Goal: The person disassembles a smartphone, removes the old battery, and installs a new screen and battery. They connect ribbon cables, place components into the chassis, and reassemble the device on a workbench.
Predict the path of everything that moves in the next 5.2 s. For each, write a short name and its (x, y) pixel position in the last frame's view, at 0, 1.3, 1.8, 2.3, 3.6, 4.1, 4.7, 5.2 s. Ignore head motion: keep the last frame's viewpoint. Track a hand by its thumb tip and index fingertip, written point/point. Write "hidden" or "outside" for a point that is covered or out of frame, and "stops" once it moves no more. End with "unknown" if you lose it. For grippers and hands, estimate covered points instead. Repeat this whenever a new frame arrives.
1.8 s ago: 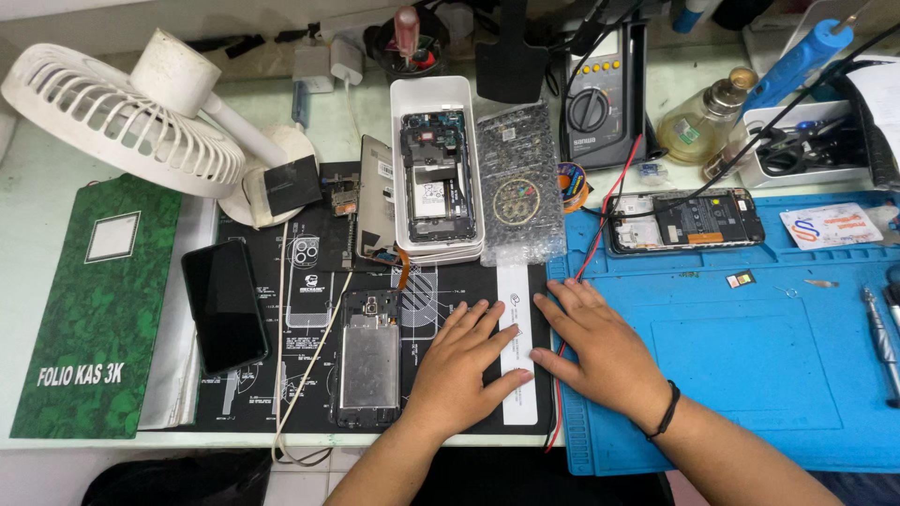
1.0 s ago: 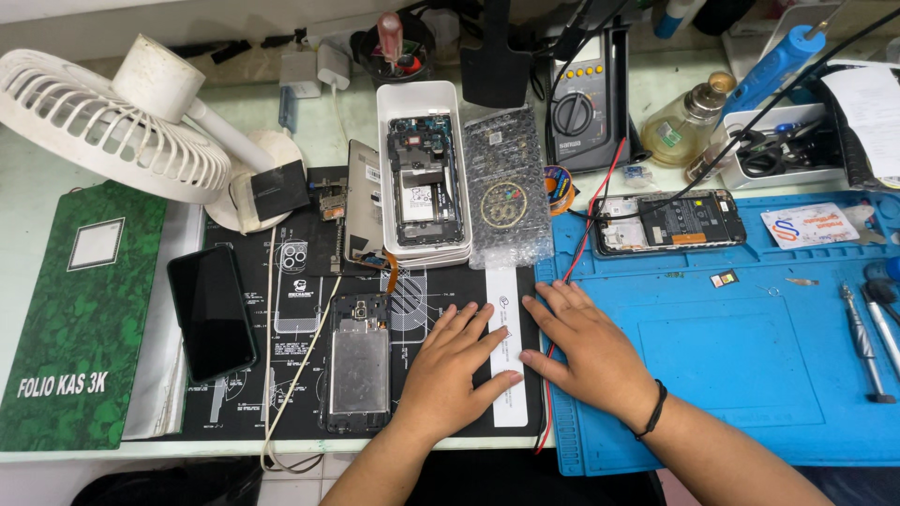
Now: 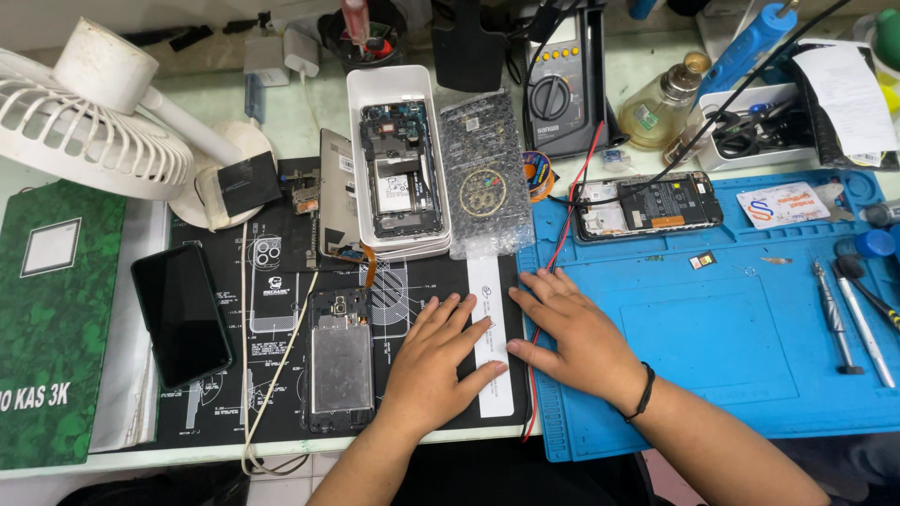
white paper receipt: (848, 98) (850, 84) (872, 61) hidden (523, 297) (843, 133) (740, 131) (740, 131)
black pouch with yellow print: hidden hidden hidden hidden (576, 324) (529, 306) (508, 278) (504, 282)
left hand: (503, 366)/(486, 321) (504, 366)/(489, 321) (501, 364)/(487, 320) (495, 358)/(467, 283) (504, 360)/(502, 256) (490, 360)/(486, 270) (487, 326)/(464, 242) (470, 340)/(455, 244)
right hand: (512, 347)/(512, 293) (805, 144)/(875, 122) (834, 129)/(843, 126) unknown

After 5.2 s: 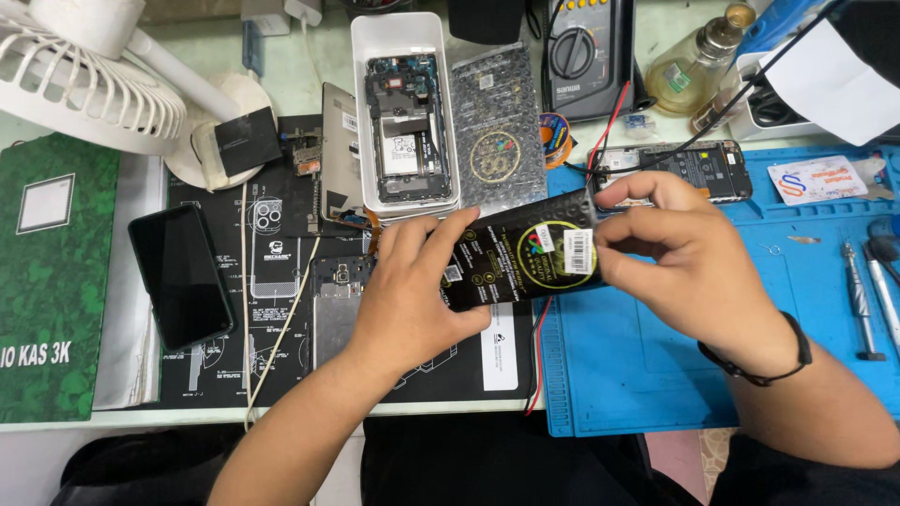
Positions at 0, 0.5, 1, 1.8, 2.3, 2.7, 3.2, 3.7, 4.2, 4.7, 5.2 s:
black pouch with yellow print: (520, 253) (535, 259) (542, 245) (520, 283) (504, 322) (495, 302) (505, 322) (269, 101) (279, 126) stops
opened Oppo phone chassis with green circuit board: hidden hidden hidden hidden (584, 307) (611, 247) (703, 259) (739, 202) (577, 244) (547, 254) (548, 261)
white Oppo battery with yellow edges: hidden hidden hidden hidden hidden hidden hidden (734, 206) (559, 278) (534, 286) (536, 292)
left hand: (481, 312)/(470, 210) (487, 314)/(471, 220) (500, 299)/(479, 207) (486, 343)/(493, 242) (447, 376)/(509, 312) (435, 358)/(494, 311) (458, 382)/(502, 319) (290, 125)/(282, 127) (473, 290)/(446, 221) (517, 293)/(525, 266) (518, 294)/(533, 275)
right hand: (601, 260)/(597, 243) (618, 259)/(615, 241) (580, 277)/(567, 238) (633, 272)/(618, 254) (617, 324)/(603, 299) (669, 251)/(659, 220) (748, 260)/(726, 242) (785, 211)/(761, 193) (628, 229)/(612, 220) (583, 257)/(558, 220) (582, 252)/(558, 228)

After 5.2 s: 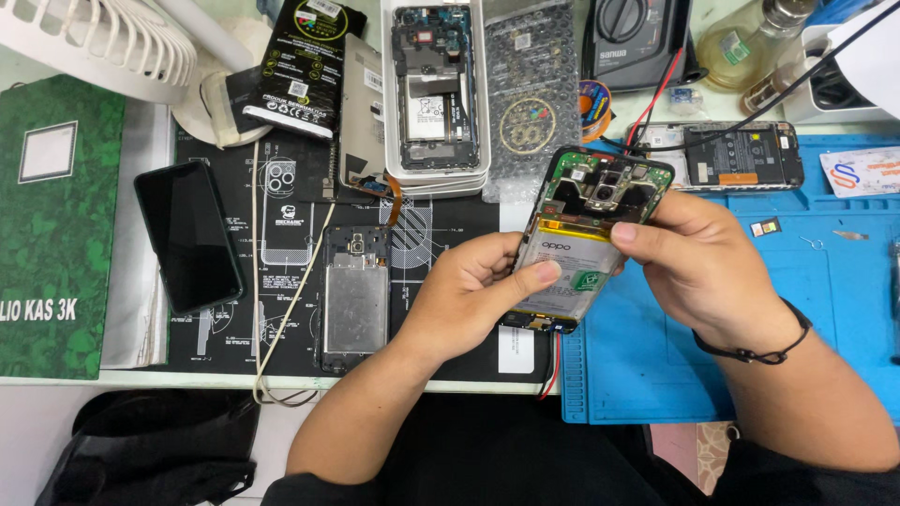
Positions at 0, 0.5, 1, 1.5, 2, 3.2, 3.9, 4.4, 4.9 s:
opened Oppo phone chassis with green circuit board: (584, 239) (565, 224) (566, 222) (565, 219) (610, 163) (578, 200) (527, 232) stops
white Oppo battery with yellow edges: (567, 271) (553, 255) (555, 252) (555, 250) hidden hidden (528, 254) stops
left hand: (548, 272)/(565, 253) (532, 255)/(547, 240) (540, 260)/(550, 243) (543, 262)/(548, 249) (582, 325)/(589, 285) (543, 233)/(512, 157) (503, 227)/(528, 201) (509, 231)/(535, 202) (501, 226)/(529, 200)
right hand: (622, 231)/(597, 203) (613, 224)/(637, 186) (595, 214)/(615, 197) (601, 218)/(621, 194) (612, 268)/(570, 198) (599, 280)/(571, 210) (552, 276)/(551, 245) (541, 267)/(564, 232) (577, 250)/(587, 228)

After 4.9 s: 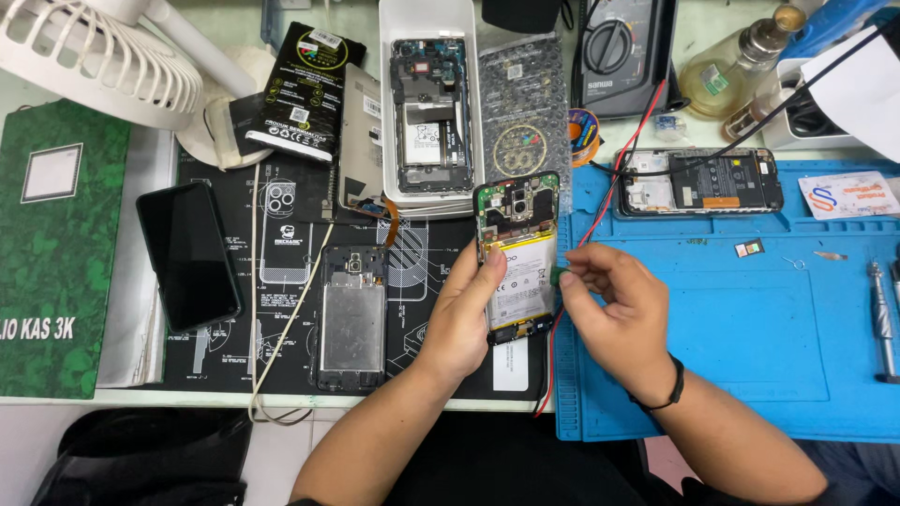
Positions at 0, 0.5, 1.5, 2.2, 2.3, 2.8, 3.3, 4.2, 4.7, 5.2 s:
opened Oppo phone chassis with green circuit board: (517, 257) (512, 254) (545, 255) (553, 261) (548, 253) (527, 234) (531, 233) (511, 257) stops
white Oppo battery with yellow edges: (522, 281) (516, 277) (553, 280) (558, 286) (555, 278) (538, 260) (540, 261) (523, 280) stops
left hand: (494, 255)/(520, 230) (491, 253)/(516, 228) (527, 277)/(527, 249) (531, 288)/(527, 266) (527, 282)/(523, 261) (510, 266)/(503, 243) (504, 266)/(507, 227) (516, 268)/(551, 261) (519, 271)/(549, 256) (531, 282)/(551, 258)
right hand: (567, 277)/(576, 257) (558, 290)/(576, 258) (593, 262)/(580, 250) (592, 272)/(581, 257) (588, 273)/(577, 249) (579, 286)/(566, 268) (575, 287)/(562, 274) (571, 270)/(582, 246) (570, 271)/(560, 246) (573, 282)/(556, 252)

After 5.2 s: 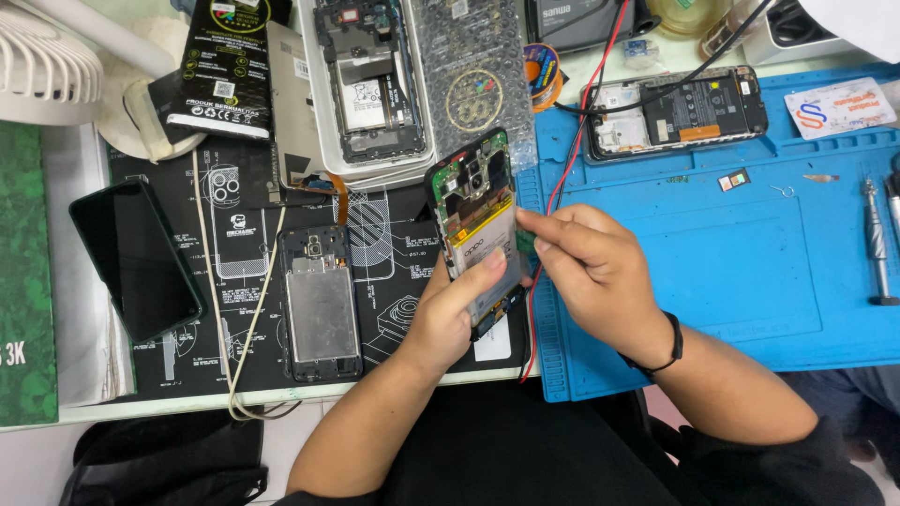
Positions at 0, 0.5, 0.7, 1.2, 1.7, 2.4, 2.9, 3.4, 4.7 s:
white Oppo battery with yellow edges: (487, 257) (493, 260) (492, 256) (514, 275) (770, 188) (789, 302) stops
left hand: (495, 255)/(517, 223) (493, 259)/(503, 214) (490, 258)/(497, 208) (500, 266)/(490, 213) (492, 272)/(505, 220) (453, 273)/(503, 215) (430, 262)/(471, 223) (439, 268)/(474, 232) (436, 264)/(471, 218)
right hand: (544, 247)/(521, 216) (555, 248)/(530, 222) (547, 252)/(531, 222) (530, 290)/(553, 268) (791, 194)/(824, 173) (803, 260)/(827, 248) (501, 283)/(477, 222) (494, 268)/(471, 215) (494, 278)/(470, 232)

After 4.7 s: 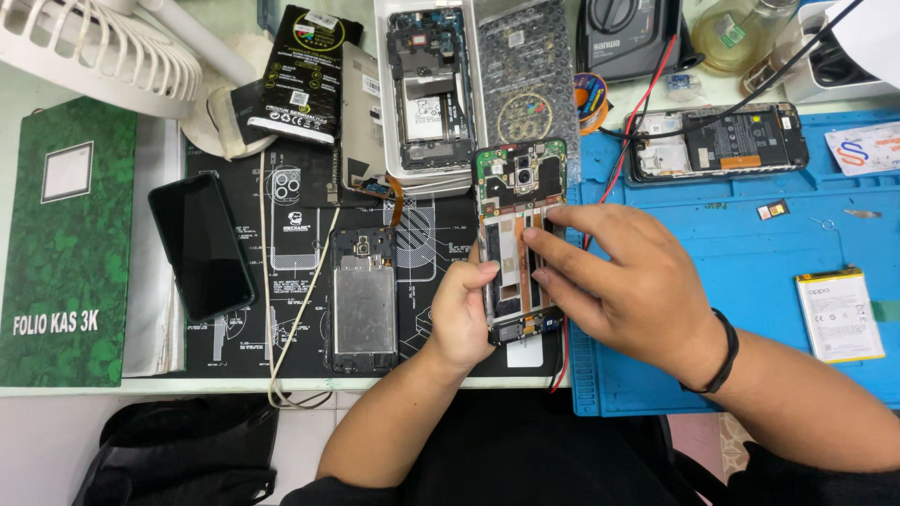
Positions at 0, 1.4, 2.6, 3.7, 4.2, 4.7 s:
opened Oppo phone chassis with green circuit board: (522, 240) (615, 229) (475, 286) stops
bubble-wrapped screen package: (523, 82) (523, 82) (518, 115) (623, 150) (559, 184) (583, 183)
left hand: (483, 267)/(519, 228) (464, 292)/(468, 265) (403, 326)/(348, 264) (506, 274)/(478, 212) (583, 245)/(567, 191) (611, 265)/(581, 194)
right hand: (543, 277)/(528, 231) (697, 258)/(681, 211) (566, 175)/(588, 159) (706, 211)/(678, 174) (607, 302)/(661, 186) (630, 280)/(607, 190)

